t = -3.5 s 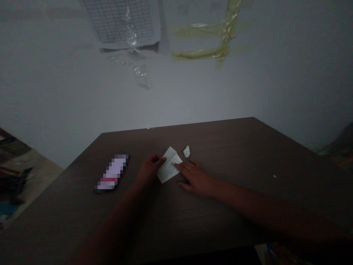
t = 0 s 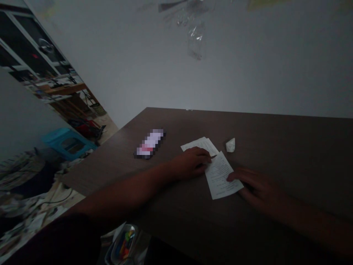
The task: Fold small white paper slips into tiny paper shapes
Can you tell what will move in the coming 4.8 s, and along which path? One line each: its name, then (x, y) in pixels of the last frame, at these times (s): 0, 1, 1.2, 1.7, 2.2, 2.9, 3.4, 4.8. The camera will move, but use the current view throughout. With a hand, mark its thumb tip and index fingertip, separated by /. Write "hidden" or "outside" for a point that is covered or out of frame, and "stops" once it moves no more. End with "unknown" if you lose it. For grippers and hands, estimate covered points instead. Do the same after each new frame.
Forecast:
white printed paper slip: (222, 176) (218, 179) (218, 183) (211, 174) (214, 180) (212, 176) (216, 176) (220, 173)
stack of white paper slips: (199, 150) (199, 150) (199, 150) (199, 150) (201, 145) (199, 142) stops
left hand: (206, 169)/(212, 168) (207, 173)/(208, 167) (208, 176)/(208, 171) (198, 158)/(198, 147) (195, 159)/(196, 154) (192, 143)/(194, 140) (195, 157)/(203, 151) (205, 182)/(215, 181)
right hand: (236, 183)/(224, 183) (235, 186)/(224, 185) (237, 187)/(224, 186) (234, 183)/(227, 187) (239, 183)/(238, 191) (235, 181)/(234, 187) (238, 176)/(234, 179) (228, 180)/(218, 178)

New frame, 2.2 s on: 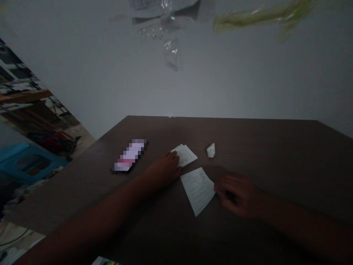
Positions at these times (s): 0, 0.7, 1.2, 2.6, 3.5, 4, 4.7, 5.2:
white printed paper slip: (199, 189) (197, 185) (200, 184) (204, 180) stops
left hand: (181, 168)/(182, 163) (177, 151)/(179, 148) (181, 166)/(188, 159) (191, 192)/(200, 190) (188, 186)/(199, 186) (188, 187)/(199, 186) (187, 195)/(191, 199) (185, 196)/(188, 200)
right hand: (222, 190)/(221, 199) (219, 187)/(217, 194) (221, 182)/(217, 185) (212, 187)/(202, 187) (209, 196)/(198, 187) (208, 198)/(197, 190) stops

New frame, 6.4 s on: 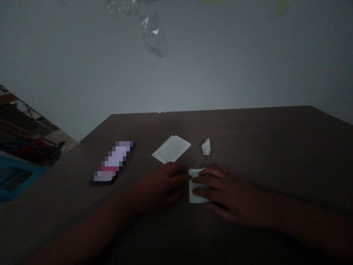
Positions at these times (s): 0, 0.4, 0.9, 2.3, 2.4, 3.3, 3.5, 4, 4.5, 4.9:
left hand: (180, 191)/(193, 182) (183, 193)/(193, 183) (189, 191)/(192, 185) (189, 194)/(191, 186) (189, 193)/(191, 186) (189, 194)/(191, 186) (189, 194)/(193, 183) (189, 193)/(196, 181) (190, 192)/(197, 180) (192, 195)/(196, 180)
right hand: (204, 204)/(191, 196) (204, 198)/(193, 195) (204, 190)/(199, 194) (209, 191)/(204, 180) (211, 196)/(203, 181) (205, 171)/(205, 173) (206, 179)/(204, 174) (206, 171)/(203, 173) (206, 187)/(209, 190) (206, 166)/(207, 169)

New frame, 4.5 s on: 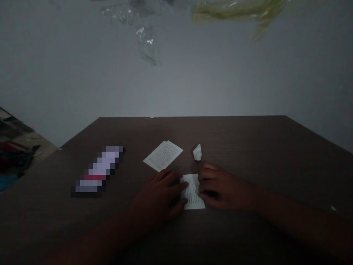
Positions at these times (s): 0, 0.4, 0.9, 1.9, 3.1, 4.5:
left hand: (182, 200)/(189, 187) (184, 202)/(188, 186) (184, 202)/(189, 187) (185, 202)/(190, 187) (187, 204)/(189, 187) (189, 208)/(189, 188)
right hand: (198, 194)/(200, 196) (198, 172)/(199, 175) (199, 183)/(201, 178) (199, 174)/(203, 169) (199, 183)/(202, 173) (203, 201)/(197, 191)

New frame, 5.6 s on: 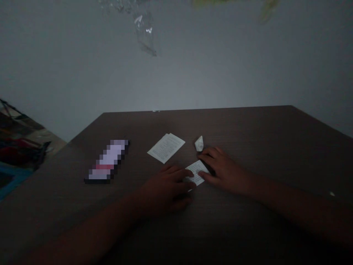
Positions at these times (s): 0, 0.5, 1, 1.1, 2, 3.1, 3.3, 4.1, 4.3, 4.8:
left hand: (188, 198)/(193, 190) (189, 203)/(197, 193) (192, 213)/(200, 191) (191, 212)/(199, 192) (183, 195)/(187, 189) (183, 196)/(192, 184) (183, 196)/(191, 185) (184, 190)/(195, 180) stops
right hand: (198, 172)/(194, 160) (199, 168)/(202, 167) (203, 176)/(196, 176) (203, 177)/(195, 178) (202, 181)/(191, 180) (201, 183)/(189, 182) (200, 183)/(190, 182) (200, 173)/(198, 176) (200, 173)/(196, 174) (197, 168)/(195, 171)

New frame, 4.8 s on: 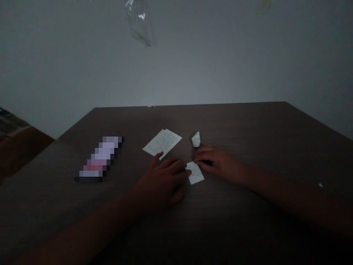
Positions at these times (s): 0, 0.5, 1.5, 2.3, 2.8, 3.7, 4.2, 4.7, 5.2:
left hand: (180, 187)/(191, 176) (179, 187)/(191, 177) (188, 191)/(195, 177) stops
right hand: (194, 164)/(191, 167) (197, 175)/(191, 165) (196, 161)/(196, 164) (200, 171)/(200, 165) (202, 179)/(200, 167) (197, 162)/(201, 157) (200, 171)/(203, 161) (201, 179)/(202, 164) (200, 168)/(203, 159)

